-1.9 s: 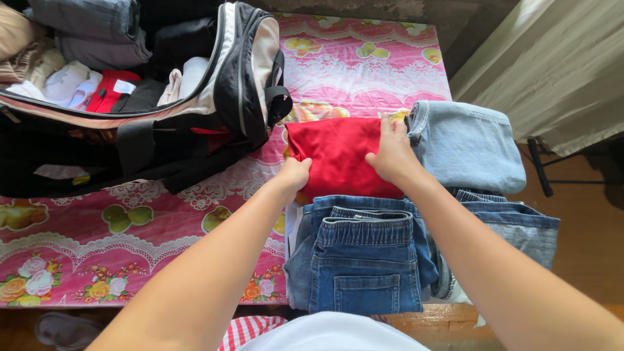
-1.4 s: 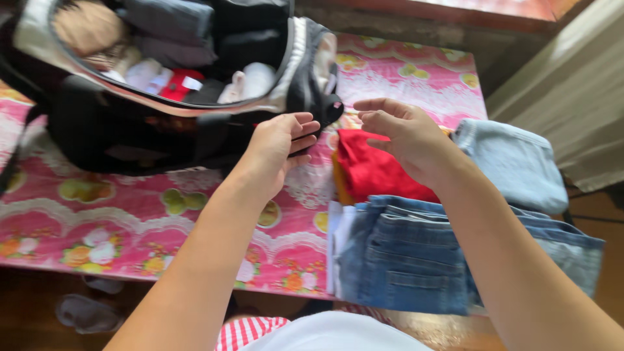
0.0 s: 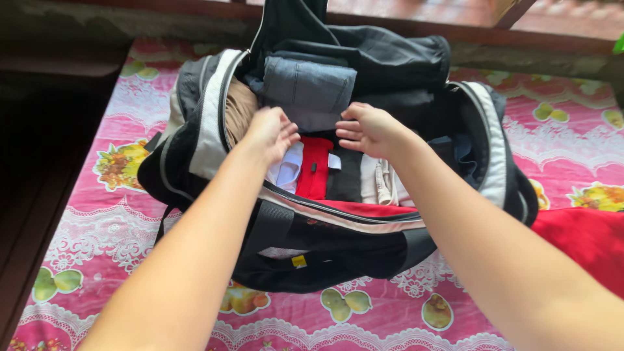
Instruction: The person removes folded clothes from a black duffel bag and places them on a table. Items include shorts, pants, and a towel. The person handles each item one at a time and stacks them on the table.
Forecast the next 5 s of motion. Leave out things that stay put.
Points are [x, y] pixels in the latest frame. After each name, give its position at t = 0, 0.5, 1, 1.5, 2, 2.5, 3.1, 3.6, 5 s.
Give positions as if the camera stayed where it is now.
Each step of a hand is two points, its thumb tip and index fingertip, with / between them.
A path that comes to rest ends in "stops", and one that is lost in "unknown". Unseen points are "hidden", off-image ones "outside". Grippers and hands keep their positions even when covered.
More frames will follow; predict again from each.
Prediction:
dark gray denim shorts: [308, 86] [316, 98] [343, 155] [402, 307] outside outside outside outside outside
left hand: [285, 117]/[281, 109] [295, 105]/[274, 93] [279, 112]/[297, 127] [349, 253]/[363, 254] [350, 308]/[385, 324] [333, 330]/[309, 329] [344, 341]/[325, 305] outside outside/[355, 337]
right hand: [344, 113]/[347, 106] [342, 93]/[343, 98] [377, 174]/[373, 154] [484, 317]/[444, 276] outside outside outside/[464, 335] outside/[492, 346] [401, 346]/[402, 306]

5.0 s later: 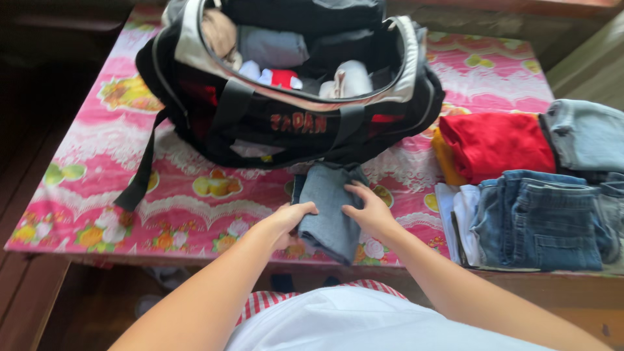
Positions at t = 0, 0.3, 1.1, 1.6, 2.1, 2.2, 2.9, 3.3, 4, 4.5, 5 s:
dark gray denim shorts: [330, 211] [346, 195] [529, 127] [505, 132] [502, 137] stops
light blue-gray rolled garment: [273, 47] [273, 47] [273, 47] [273, 47] [273, 47] [273, 47] [273, 47] [273, 47] [273, 47] [273, 47] [270, 60]
left hand: [317, 209]/[310, 210] [330, 184]/[338, 169] [471, 102]/[502, 128] [460, 115]/[444, 127] [451, 131]/[432, 142] [455, 132]/[439, 143] [452, 92]/[460, 89] [358, 73]/[370, 69] [259, 54]/[273, 59] [266, 73]/[263, 74] [268, 74]/[260, 71]
right hand: [343, 209]/[346, 184] [383, 181]/[396, 164] [576, 119]/[555, 124] [566, 120]/[583, 89] [504, 145]/[494, 121] [506, 145]/[497, 121] [526, 98]/[500, 91] [431, 85]/[412, 79] [335, 50]/[325, 50] [307, 66]/[309, 63] [284, 67]/[291, 74]

